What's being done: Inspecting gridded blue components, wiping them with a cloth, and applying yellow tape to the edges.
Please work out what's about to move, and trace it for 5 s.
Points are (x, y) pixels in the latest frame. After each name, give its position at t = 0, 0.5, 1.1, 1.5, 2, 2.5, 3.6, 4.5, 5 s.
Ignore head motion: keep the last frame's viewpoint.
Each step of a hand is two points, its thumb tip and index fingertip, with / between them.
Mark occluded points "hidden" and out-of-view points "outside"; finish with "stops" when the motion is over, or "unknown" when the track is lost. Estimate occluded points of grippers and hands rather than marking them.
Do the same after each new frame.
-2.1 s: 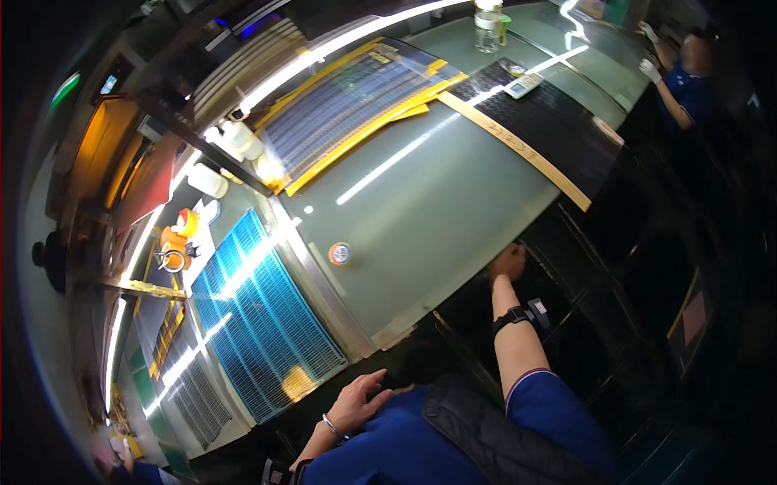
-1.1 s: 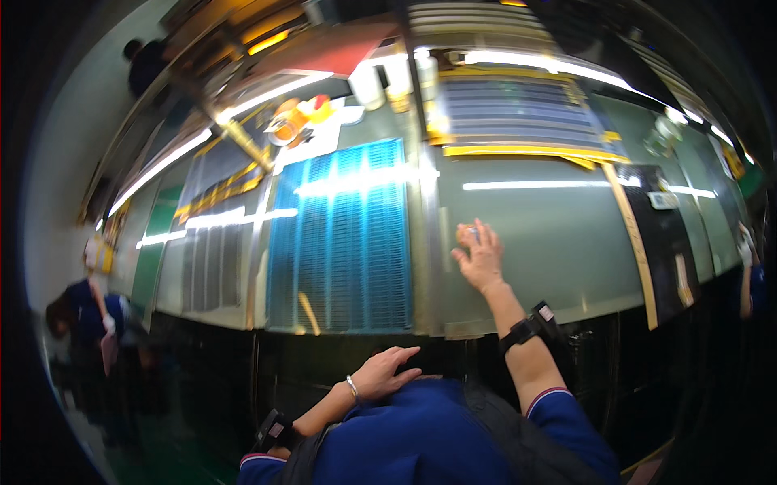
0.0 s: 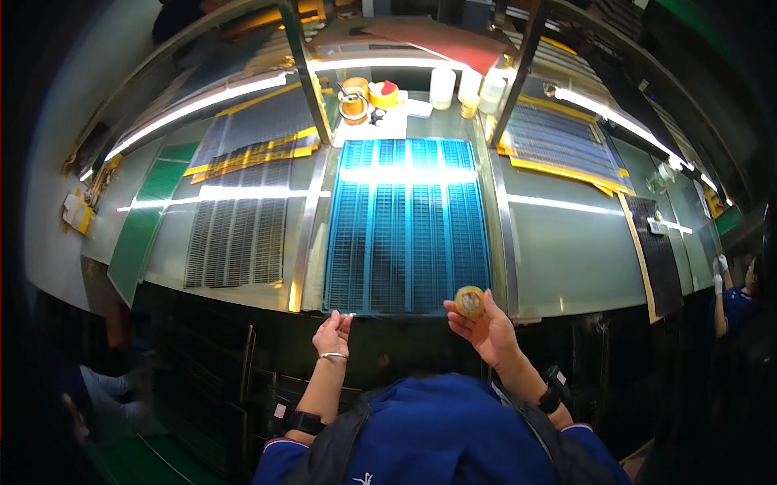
small yellowish tape roll: (470, 302) (456, 308) (456, 315) (457, 307) (465, 303) (476, 311) (449, 304) (460, 320) (453, 319)
clear plastic wrapper: hidden hidden hidden hidden (453, 319) (462, 317) (436, 293) (433, 311) (424, 331)
left hand: (332, 310)/(335, 314) (448, 320)/(452, 296) (451, 337)/(450, 316) (451, 326)/(443, 301) (458, 339)/(448, 343) (463, 342)/(475, 338) (417, 279)/(418, 289) (427, 305)/(438, 273) (425, 301)/(425, 299)
right hand: (490, 289)/(459, 295) (477, 298)/(446, 288) (469, 309)/(445, 292) (470, 301)/(446, 284) (484, 287)/(448, 281) (490, 288)/(449, 293) (470, 282)/(431, 315) (464, 309)/(443, 306) (442, 332)/(445, 297)

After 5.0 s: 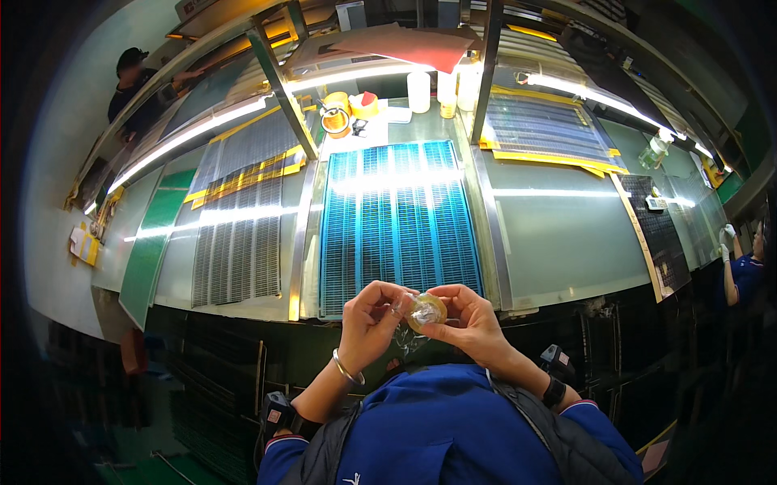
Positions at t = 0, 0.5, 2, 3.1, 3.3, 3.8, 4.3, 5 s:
small yellowish tape roll: (426, 313) (410, 305) (493, 295) (503, 277) (516, 275) (525, 283) (503, 279) (453, 306)
clear plastic wrapper: (407, 327) (411, 295) (595, 344) (578, 303) (581, 308) hidden hidden hidden
left hand: (405, 298)/(405, 296) (386, 289)/(386, 292) (495, 294)/(492, 297) (510, 275)/(502, 276) (521, 275)/(514, 278) (529, 292)/(522, 289) (494, 293)/(492, 268) (442, 313)/(437, 289)
right hand: (423, 327)/(425, 294) (423, 319)/(430, 302) (592, 345)/(592, 346) (590, 293)/(584, 296) (604, 317)/(599, 318) (548, 288)/(540, 276) (517, 285)/(501, 273) (475, 295)/(454, 301)

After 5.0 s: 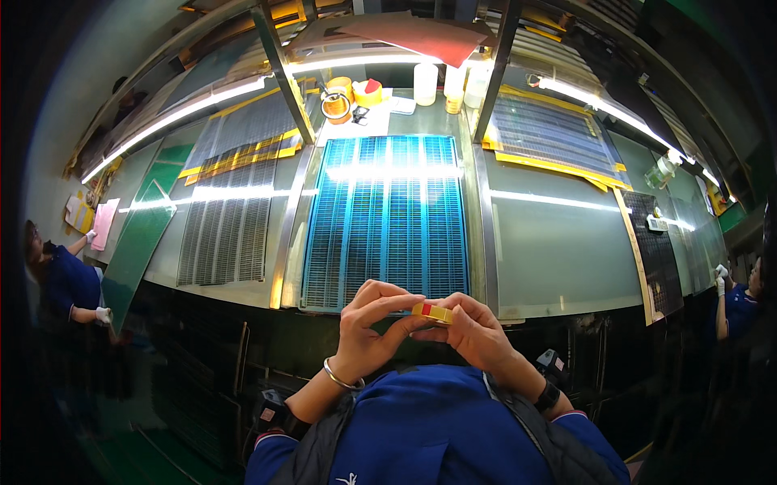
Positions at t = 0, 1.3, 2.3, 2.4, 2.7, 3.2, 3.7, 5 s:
left hand: (422, 320)/(419, 295) (430, 324)/(426, 310) (410, 326)/(418, 318) (410, 325)/(418, 318) (412, 324)/(420, 317) (410, 317)/(418, 313) (418, 320)/(421, 298) (383, 286)/(381, 266)
right hand: (458, 305)/(436, 309) (441, 335)/(439, 321) (433, 337)/(430, 332) (433, 336)/(430, 332) (434, 335)/(432, 329) (435, 334)/(430, 328) (434, 331)/(441, 315) (435, 337)/(441, 320)

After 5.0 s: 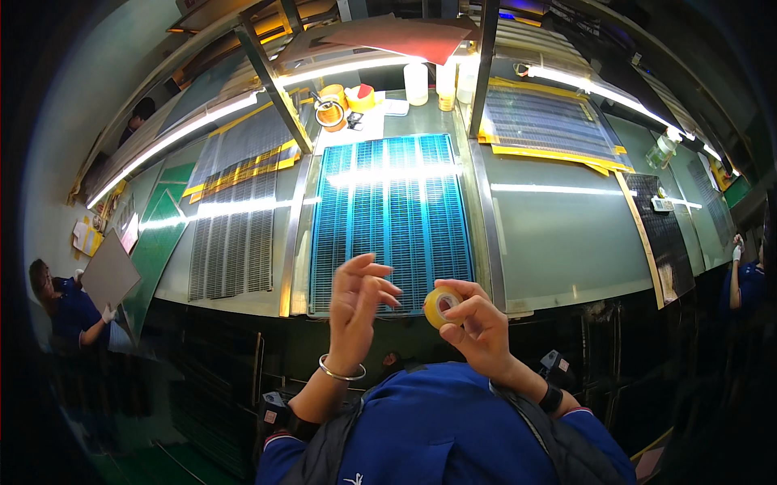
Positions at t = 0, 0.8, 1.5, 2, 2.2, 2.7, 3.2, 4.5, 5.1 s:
small yellowish tape roll: (443, 307) (526, 323) (545, 293) (534, 291) (529, 290) (532, 292) (532, 289) (566, 395) (569, 388)
left hand: (382, 287)/(379, 268) (503, 320)/(519, 321) (535, 283)/(531, 285) (515, 280)/(508, 282) (513, 280)/(505, 279) (516, 280)/(506, 282) (521, 281)/(512, 285) (577, 325)/(578, 321) (584, 305)/(591, 300)
right hand: (436, 334)/(442, 317) (529, 314)/(511, 322) (536, 299)/(536, 295) (526, 286)/(535, 289) (522, 285)/(528, 285) (526, 287)/(531, 288) (524, 285)/(530, 287) (564, 385)/(565, 390) (567, 376)/(567, 380)

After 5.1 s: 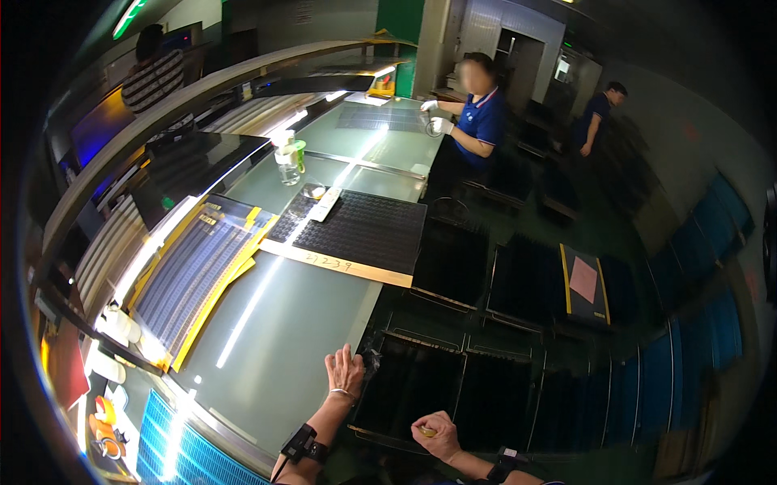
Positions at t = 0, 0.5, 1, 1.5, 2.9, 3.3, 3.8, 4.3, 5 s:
small yellowish tape roll: (427, 430) (309, 432) outside outside outside outside outside (282, 483) (299, 484)
left hand: (356, 369)/(356, 360) (290, 472)/(285, 464) outside outside outside outside outside outside unknown
right hand: (413, 429)/(418, 430) (291, 436)/(308, 442) outside outside outside outside outside outside (291, 483)/(296, 484)

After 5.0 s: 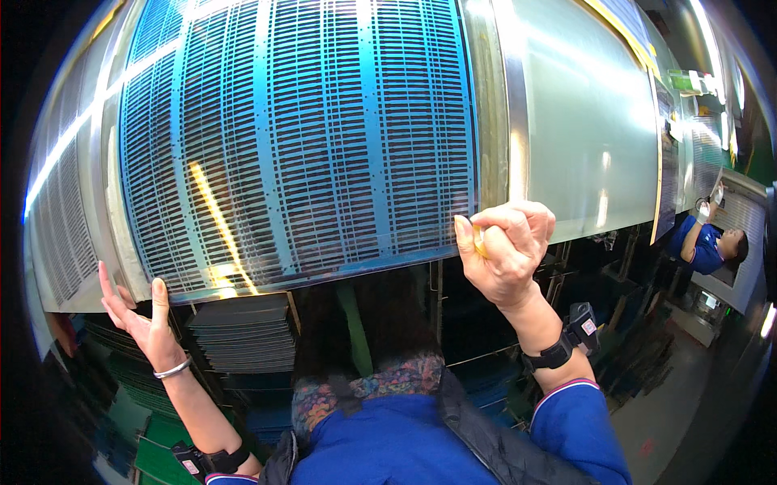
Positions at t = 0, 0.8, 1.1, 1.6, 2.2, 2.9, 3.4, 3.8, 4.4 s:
small yellowish tape roll: (483, 242) (478, 242) (478, 236) (473, 244) (477, 265) (339, 311) (463, 118) (366, 118) (450, 13)
left hand: (152, 276)/(102, 264) (422, 290)/(392, 228) (443, 281)/(442, 221) (442, 225)/(424, 227) (439, 221)/(427, 225) (323, 317)/(254, 253) (189, 194)/(138, 159) (257, 175)/(208, 119) (177, 68)/(141, 52)
right hand: (460, 221)/(476, 237) (458, 220)/(470, 231) (455, 230)/(471, 229) (456, 240)/(471, 245) (470, 271)/(467, 268) (328, 341)/(343, 319) (434, 132)/(461, 105) (343, 145)/(364, 125) (430, 26)/(453, 10)

